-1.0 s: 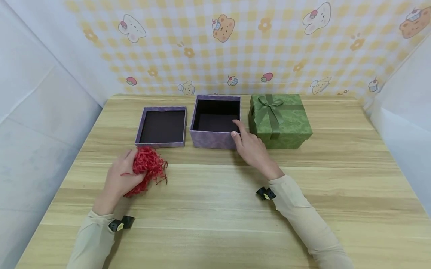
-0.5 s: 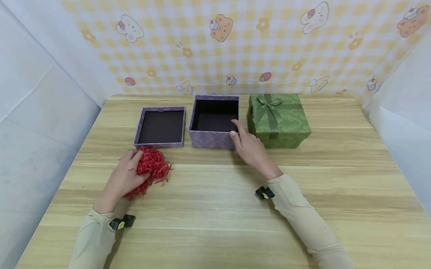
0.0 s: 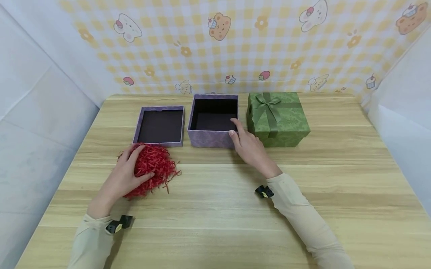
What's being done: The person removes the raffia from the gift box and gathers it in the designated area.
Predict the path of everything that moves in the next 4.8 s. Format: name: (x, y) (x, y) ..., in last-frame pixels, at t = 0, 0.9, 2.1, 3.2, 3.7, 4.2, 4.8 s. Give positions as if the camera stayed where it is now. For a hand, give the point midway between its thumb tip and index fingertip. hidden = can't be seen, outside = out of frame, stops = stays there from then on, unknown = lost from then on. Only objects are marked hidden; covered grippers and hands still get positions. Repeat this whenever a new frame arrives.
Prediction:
left hand: (144, 161) (160, 162) (218, 129) (257, 119) (254, 125) stops
right hand: (227, 124) (227, 125) (238, 136) (304, 109) (294, 120) stops

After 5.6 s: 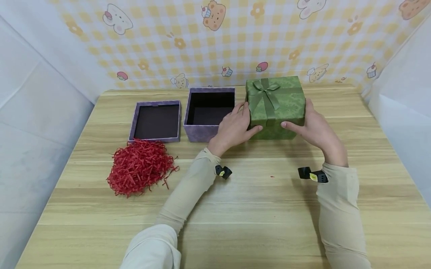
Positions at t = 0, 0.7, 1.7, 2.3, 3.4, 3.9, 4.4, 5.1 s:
green gift box lid with bow: (275, 100) (277, 97) (278, 95) (276, 94) (291, 74) (299, 72) (279, 81) (278, 83)
left hand: (253, 114) (253, 111) (254, 107) stops
right hand: (293, 107) (293, 104) (291, 104) (291, 104) (304, 96) (310, 97) (298, 104) (293, 107)

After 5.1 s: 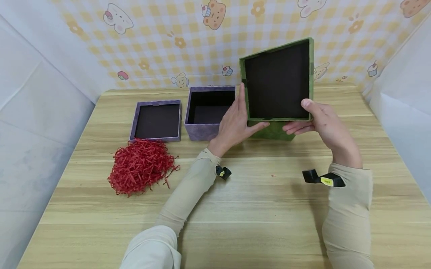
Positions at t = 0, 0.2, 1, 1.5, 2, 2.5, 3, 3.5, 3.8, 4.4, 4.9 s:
green gift box lid with bow: (278, 82) (278, 82) (279, 84) (278, 81) (283, 82) (310, 75) (336, 75) (359, 83) (356, 91) (346, 106) (335, 116)
left hand: (255, 103) (254, 103) (252, 101) (253, 99) (255, 96) (266, 106) (261, 114) (261, 116) (261, 114) (261, 114) (258, 110)
right hand: (294, 106) (293, 106) (296, 102) (309, 87) (308, 101) (334, 96) (359, 95) (383, 101) (380, 107) (372, 114) (362, 119)

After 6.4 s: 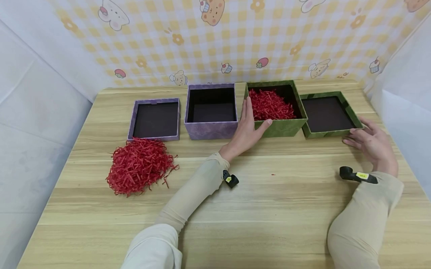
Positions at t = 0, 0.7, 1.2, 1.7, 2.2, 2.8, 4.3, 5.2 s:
red raffia bundle: (271, 105) (271, 105) (271, 105) (271, 105) (271, 105) (271, 105) (262, 106) (260, 107)
left hand: (258, 106) (258, 106) (258, 106) (258, 106) (258, 106) (258, 107) (254, 92) (252, 96)
right hand: (354, 122) (354, 123) (355, 123) (376, 112) (338, 91) (265, 93) (259, 108) (257, 108)

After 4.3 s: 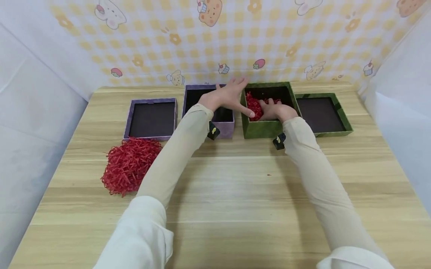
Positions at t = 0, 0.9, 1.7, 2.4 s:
right hand: (255, 109) (254, 109) (250, 116) (255, 106)

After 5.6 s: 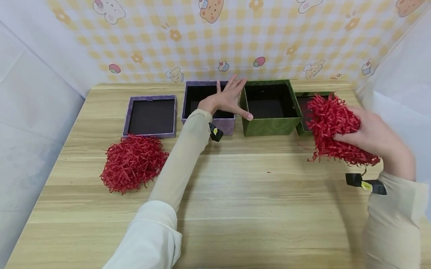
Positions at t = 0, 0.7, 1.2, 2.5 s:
red raffia bundle: (337, 130) (325, 167) (304, 162) (309, 164)
right hand: (334, 125) (323, 159) (301, 157) (331, 143)

